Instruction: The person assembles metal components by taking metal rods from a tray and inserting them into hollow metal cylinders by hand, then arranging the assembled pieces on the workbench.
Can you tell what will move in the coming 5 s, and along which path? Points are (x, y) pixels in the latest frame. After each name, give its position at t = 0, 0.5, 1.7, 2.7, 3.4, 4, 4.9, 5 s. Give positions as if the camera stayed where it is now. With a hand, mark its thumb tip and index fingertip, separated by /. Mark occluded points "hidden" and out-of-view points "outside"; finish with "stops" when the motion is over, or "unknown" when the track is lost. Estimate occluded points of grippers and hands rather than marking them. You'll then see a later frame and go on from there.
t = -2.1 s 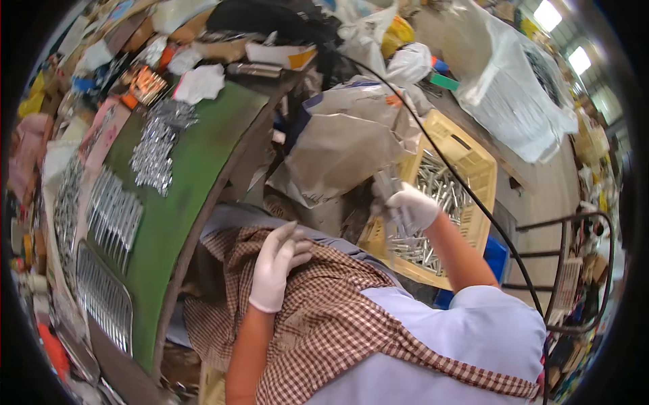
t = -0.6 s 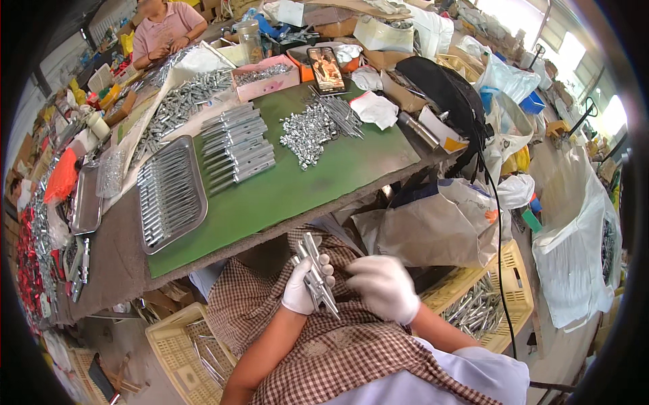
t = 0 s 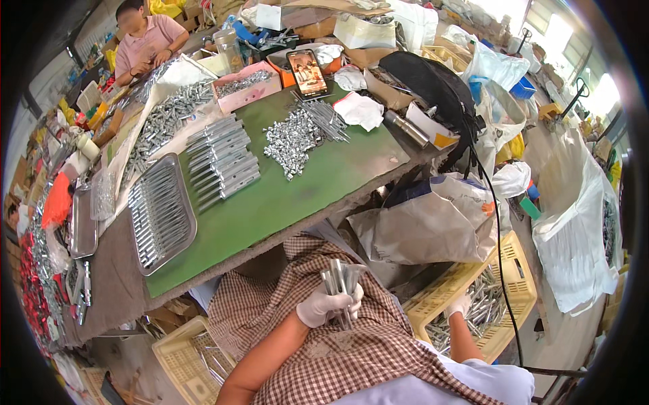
bundle of hollow metal cylinders: (342, 292) (330, 290) (321, 285) (312, 296) (238, 218) (234, 211) (208, 216) (216, 227)
left hand: (350, 300)/(363, 270) (339, 292)/(347, 284) (318, 278)/(333, 257) (302, 286)/(318, 266) (285, 234)/(250, 187) (270, 212)/(250, 181) (255, 237)/(212, 214) (236, 244)/(195, 228)
right hand: (451, 290)/(463, 284) (457, 284)/(462, 287) (420, 280)/(419, 272) (300, 271)/(300, 256) (211, 223)/(207, 204) (216, 210)/(207, 190) (171, 200)/(167, 196) (149, 178)/(145, 179)

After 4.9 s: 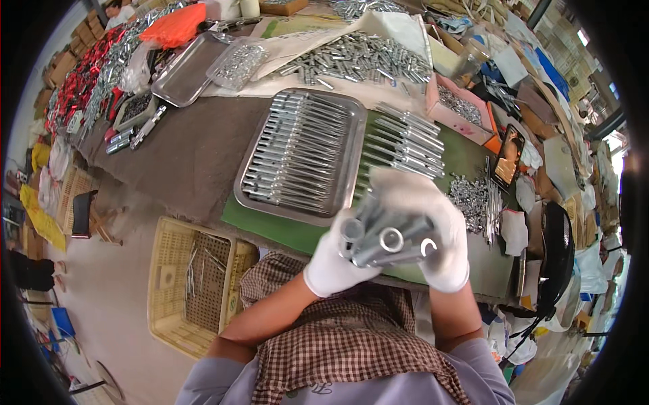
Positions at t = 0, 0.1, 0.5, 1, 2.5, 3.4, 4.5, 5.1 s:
bundle of hollow metal cylinders: (383, 235) (359, 226) (344, 236) (355, 238) (332, 258) (324, 241) (319, 239) (332, 244)
left hand: (379, 262)/(367, 213) (362, 255)/(337, 206) (351, 256)/(326, 211) (356, 256)/(332, 211) (304, 216)/(331, 225) (341, 256)/(321, 216) (338, 251)/(319, 215) (344, 264)/(325, 218)
right hand: (416, 245)/(388, 204) (384, 162)/(360, 139) (299, 113)/(302, 109) (298, 105)/(302, 83) (347, 168)/(327, 153) (335, 100)/(342, 71) (355, 227)/(325, 175) (299, 106)/(306, 100)

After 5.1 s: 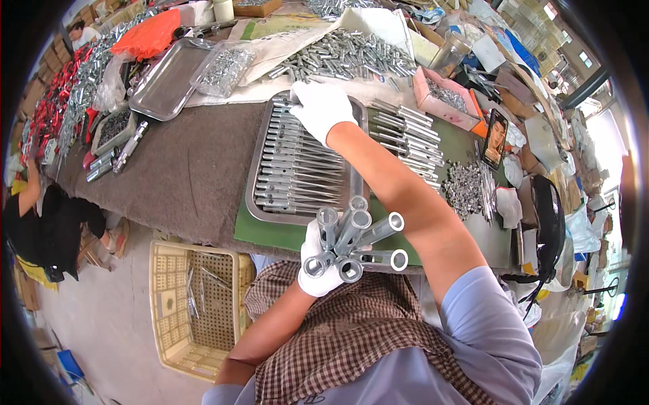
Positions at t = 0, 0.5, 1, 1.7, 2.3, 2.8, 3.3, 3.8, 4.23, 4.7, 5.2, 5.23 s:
bundle of hollow metal cylinders: (350, 243) (345, 239) (315, 245) (338, 249) (348, 251) (353, 243) (330, 251) (361, 256) (361, 257) (360, 244) (332, 233) (329, 232)
metal rod with thick end: (294, 101) (435, 118) (366, 190) hidden hidden hidden hidden hidden hidden hidden hidden hidden
metal rod with thick end: hidden hidden hidden hidden (300, 96) (418, 133) (348, 209) hidden hidden hidden hidden hidden
metal rod with thick end: hidden hidden hidden hidden hidden hidden hidden hidden (300, 99) (307, 89) (486, 217) (479, 220)
left hand: (364, 261)/(340, 218) (366, 259)/(339, 221) (356, 248)/(319, 210) (298, 218)/(327, 221) (307, 220)/(330, 220) (365, 257)/(341, 220) (366, 254)/(329, 210) (324, 224)/(353, 225) (322, 224)/(351, 224) (327, 237)/(349, 222) (359, 253)/(324, 211) (358, 251)/(324, 211)
right hand: (293, 109)/(299, 102) (440, 116)/(420, 72) (373, 207)/(372, 172) (377, 179)/(349, 151) (301, 97)/(298, 95) (429, 136)/(401, 101) (362, 218)/(353, 192) (366, 147)/(346, 116) (304, 103)/(300, 84) (301, 95)/(301, 82) (481, 227)/(524, 143) (467, 231)/(512, 150)

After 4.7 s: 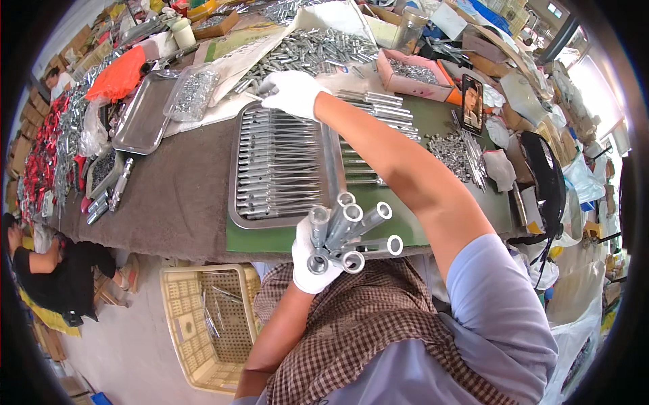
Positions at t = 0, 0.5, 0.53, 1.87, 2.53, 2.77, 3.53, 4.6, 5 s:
bundle of hollow metal cylinders: (345, 235) (318, 230) (314, 229) (343, 238) (280, 281) (257, 286) (340, 239) (311, 254) (350, 244)
metal rod with thick end: (270, 97) (450, 183) (444, 187) hidden hidden hidden hidden hidden hidden
metal rod with thick end: hidden hidden hidden hidden (253, 212) (257, 209) (307, 133) (322, 254) hidden
left hand: (311, 234)/(330, 217) (348, 245)/(307, 210) (347, 243)/(306, 210) (335, 231)/(333, 213) (275, 271)/(281, 253) (281, 268)/(253, 260) (359, 254)/(330, 226) (307, 227)/(329, 214) (362, 254)/(328, 222)
right hand: (265, 105)/(263, 92) (448, 195)/(476, 96) (435, 202)/(463, 106) (349, 158)/(339, 149) (261, 224)/(263, 209) (259, 220)/(266, 210) (316, 156)/(308, 125) (336, 259)/(320, 248) (351, 221)/(321, 193)

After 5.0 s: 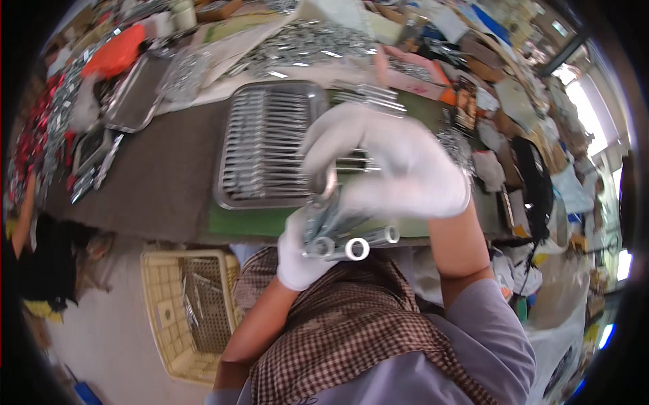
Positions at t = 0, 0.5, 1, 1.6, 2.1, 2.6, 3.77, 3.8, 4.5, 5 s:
bundle of hollow metal cylinders: (337, 231) (327, 231) (326, 231) (323, 225) (315, 216) (293, 230) (357, 198) (364, 197) (328, 180) (341, 186)
metal rod with thick end: hidden (255, 189) (256, 187) (324, 118) (382, 188) (333, 217) hidden hidden hidden hidden
metal cylinder with inserted rod: hidden hidden hidden hidden hidden hidden hidden hidden (478, 185) (435, 179)
left hand: (348, 242)/(315, 206) (321, 233)/(319, 210) (312, 234)/(318, 211) (335, 237)/(312, 211) (336, 233)/(303, 204) (331, 232)/(304, 209) (368, 221)/(335, 181) (381, 222)/(347, 178) (363, 202)/(326, 173) (371, 208)/(344, 181)
right hand: (343, 197)/(314, 165) (257, 187)/(257, 175) (266, 188)/(263, 178) (323, 132)/(314, 114) (369, 216)/(360, 129) (344, 228)/(303, 186) (386, 236)/(436, 145) (400, 228)/(451, 146) (466, 197)/(475, 173) (437, 176)/(436, 164)

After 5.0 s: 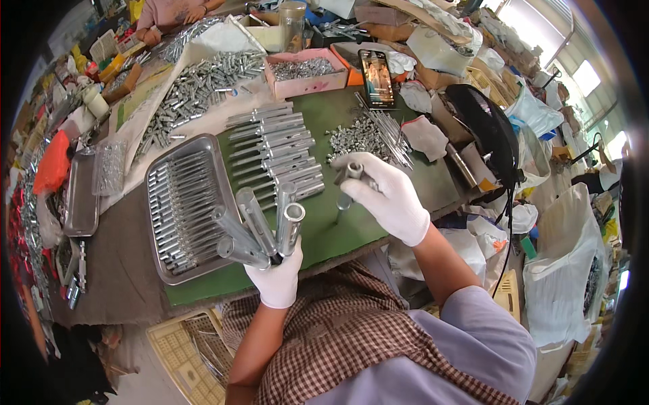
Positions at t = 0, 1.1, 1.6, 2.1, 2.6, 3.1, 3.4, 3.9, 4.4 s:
bundle of hollow metal cylinders: (260, 229) (268, 226) (266, 227) (288, 234) (325, 217) (322, 207) (325, 157) (283, 125) (286, 133)
metal cylinder with inserted rod: (349, 186) (349, 185) (355, 153) (294, 149) hidden hidden hidden hidden hidden
left hand: (297, 238)/(261, 222) (293, 234)/(262, 222) (303, 239)/(267, 222) (310, 252)/(269, 227) (336, 240)/(297, 211) (344, 222)/(319, 189) (320, 175)/(307, 137) (270, 142)/(271, 117) (294, 168)/(294, 112)
right hand: (350, 184)/(346, 169) (362, 165)/(353, 159) (370, 124)/(365, 117) (311, 152)/(309, 145) (342, 272)/(329, 156) (308, 218)/(308, 194) (316, 165)/(317, 137) (307, 112)/(299, 110) (307, 111)/(294, 115)

